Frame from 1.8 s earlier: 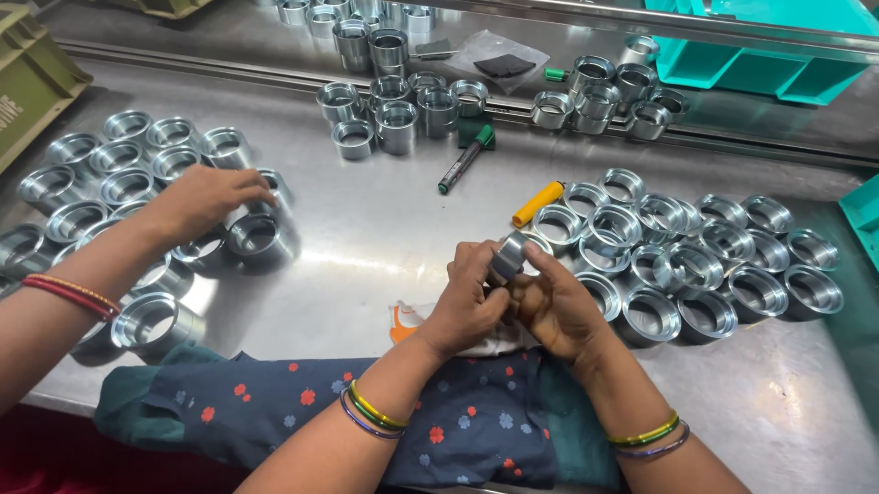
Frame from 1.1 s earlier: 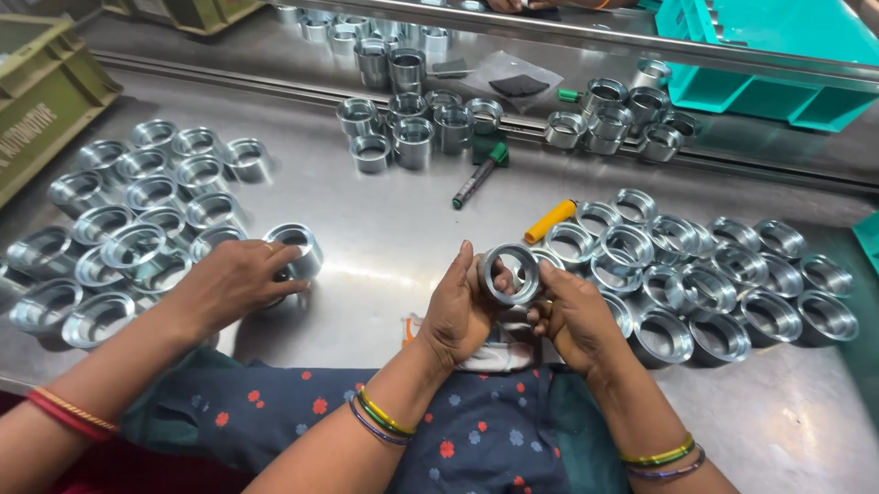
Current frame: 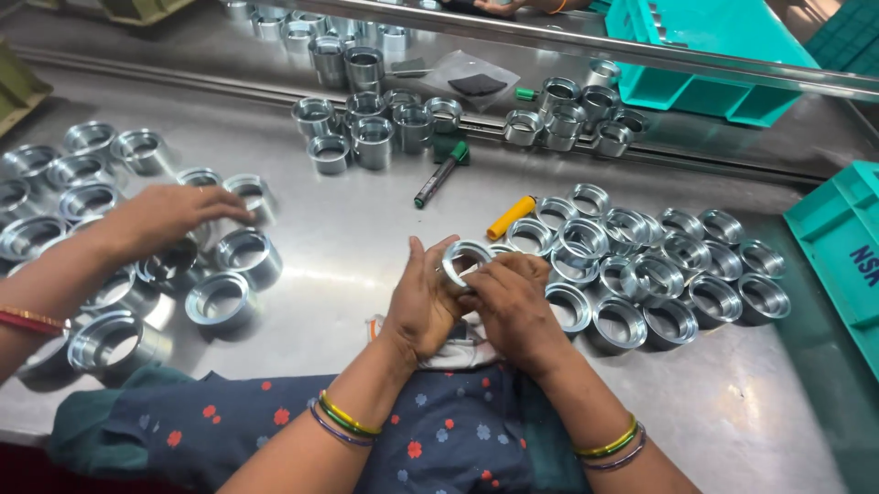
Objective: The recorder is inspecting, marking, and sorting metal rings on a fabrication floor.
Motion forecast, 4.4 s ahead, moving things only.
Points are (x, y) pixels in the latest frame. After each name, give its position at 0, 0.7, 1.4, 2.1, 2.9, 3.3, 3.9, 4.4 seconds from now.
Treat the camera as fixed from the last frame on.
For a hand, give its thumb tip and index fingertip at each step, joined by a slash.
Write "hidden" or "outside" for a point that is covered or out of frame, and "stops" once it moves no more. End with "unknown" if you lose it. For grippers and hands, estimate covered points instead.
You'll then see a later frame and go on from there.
shiny steel ring: (467, 265) (489, 269) (530, 237) stops
shiny steel ring: (247, 257) (237, 255) (471, 258) (478, 275) (474, 272) (475, 272) (471, 271) (471, 287)
left hand: (405, 236)/(464, 236) (280, 269)/(265, 262) (455, 295)/(458, 252) (468, 311)/(478, 271) (474, 306)/(475, 269) (468, 307)/(477, 266) (469, 297)/(477, 272) (444, 254)/(464, 266)
right hand: (462, 305)/(460, 280) (478, 289)/(474, 265) (506, 254)/(463, 276) (497, 267)/(480, 259) (480, 286)/(478, 248) (487, 278)/(479, 251) (500, 257)/(481, 246) (488, 259)/(476, 271)

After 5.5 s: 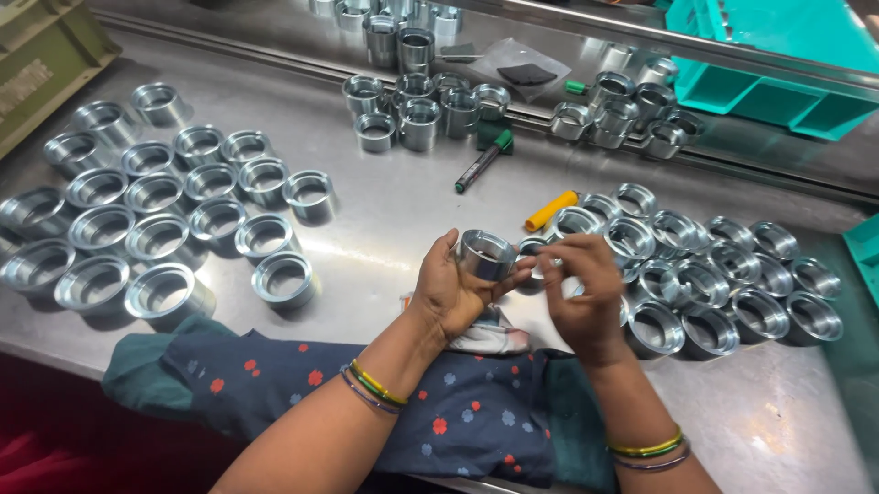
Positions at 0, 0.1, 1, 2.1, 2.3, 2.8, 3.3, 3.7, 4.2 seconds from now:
shiny steel ring: (486, 255) (493, 256) (644, 295) stops
shiny steel ring: (284, 281) (284, 281) (372, 266) (524, 251) (515, 255) (516, 253) (517, 248) stops
left hand: (455, 231)/(512, 246) (465, 235)/(503, 242) (364, 239)/(374, 255) (506, 290)/(524, 250) (507, 293)/(523, 253) (506, 290)/(524, 247) (510, 285)/(521, 248) stops
right hand: (550, 252)/(553, 249) (512, 282)/(517, 256) (489, 298)/(493, 277) (539, 244)/(514, 239) (533, 243)/(514, 239) (534, 242)/(513, 234) (536, 245)/(516, 238) (539, 247)/(519, 233) (527, 248)/(520, 223)

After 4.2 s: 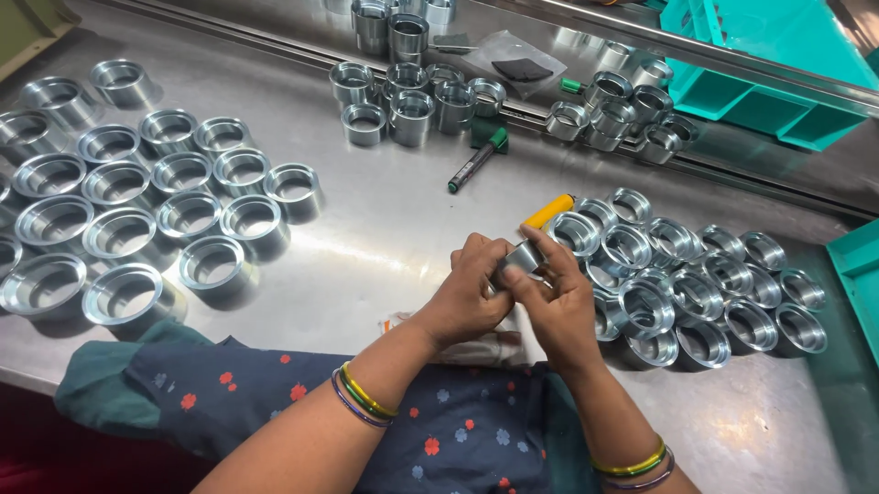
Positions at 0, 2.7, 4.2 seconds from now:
left hand: (512, 292)/(520, 260) (443, 207)/(456, 210) (385, 203)/(336, 168)
right hand: (530, 259)/(521, 230) (518, 308)/(534, 305) (635, 269)/(626, 240)

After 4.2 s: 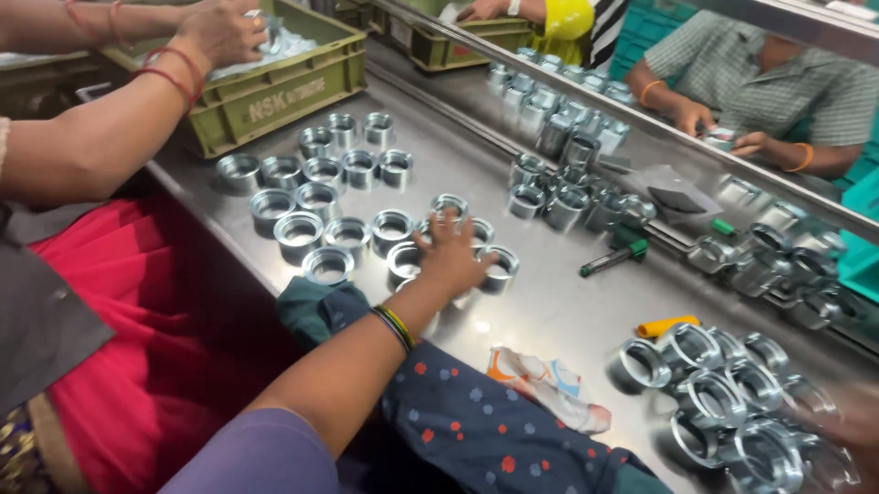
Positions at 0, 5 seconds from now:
left hand: (498, 260)/(471, 221) (540, 299)/(512, 252)

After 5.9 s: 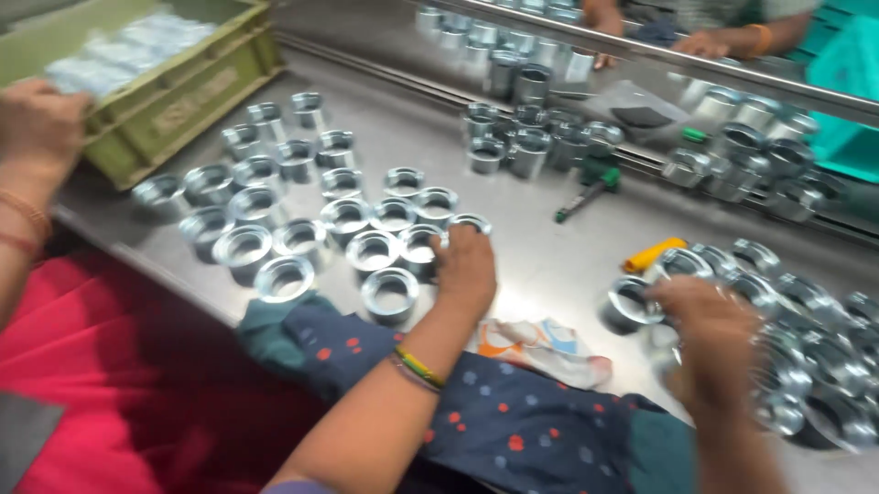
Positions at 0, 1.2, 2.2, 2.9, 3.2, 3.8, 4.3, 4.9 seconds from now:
shiny steel ring: (468, 232) (557, 263) (526, 228) (510, 136) stops
shiny steel ring: (435, 207) (435, 207) (435, 207) hidden hidden (575, 259) (607, 304) (618, 317)
left hand: (485, 257)/(480, 245) (563, 283)/(558, 273) (547, 217)/(543, 221) (510, 162)/(513, 138) (486, 203)/(464, 183) (576, 270)/(571, 257) (587, 333)/(611, 294) (588, 344)/(626, 305)
right hand: (672, 307)/(663, 295) (643, 317)/(643, 304) (593, 320)/(566, 319) (564, 328)/(558, 321) (563, 328)/(556, 322) (598, 324)/(573, 321) (641, 302)/(590, 304) (651, 297)/(596, 300)

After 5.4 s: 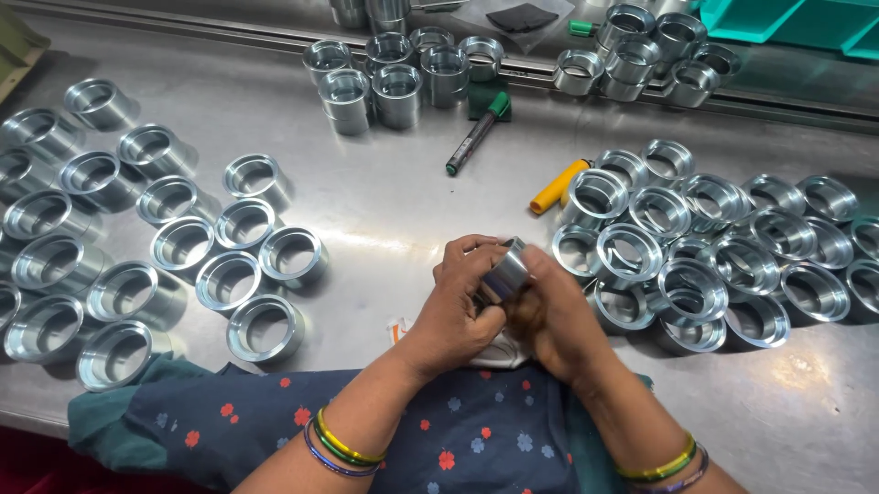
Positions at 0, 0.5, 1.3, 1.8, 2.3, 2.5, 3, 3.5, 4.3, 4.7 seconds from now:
shiny steel ring: (505, 270) (511, 268) (522, 272) (511, 267) (500, 271) (498, 270) (502, 269) (478, 244) (484, 256) (455, 260)
left hand: (494, 313)/(515, 258) (495, 311)/(513, 253) (523, 305)/(523, 263) (486, 266)/(517, 258) (482, 266)/(507, 264) (489, 268)/(505, 269) (496, 308)/(511, 252) (472, 257)/(469, 241) (453, 230)/(476, 230) (412, 219)/(462, 213)
right hand: (526, 258)/(497, 251) (523, 259)/(501, 245) (552, 242)/(501, 262) (544, 252)/(497, 288) (535, 249)/(482, 287) (534, 247)/(489, 279) (524, 259)/(503, 235) (521, 258)/(497, 254) (496, 292)/(505, 243) (505, 279)/(509, 253)

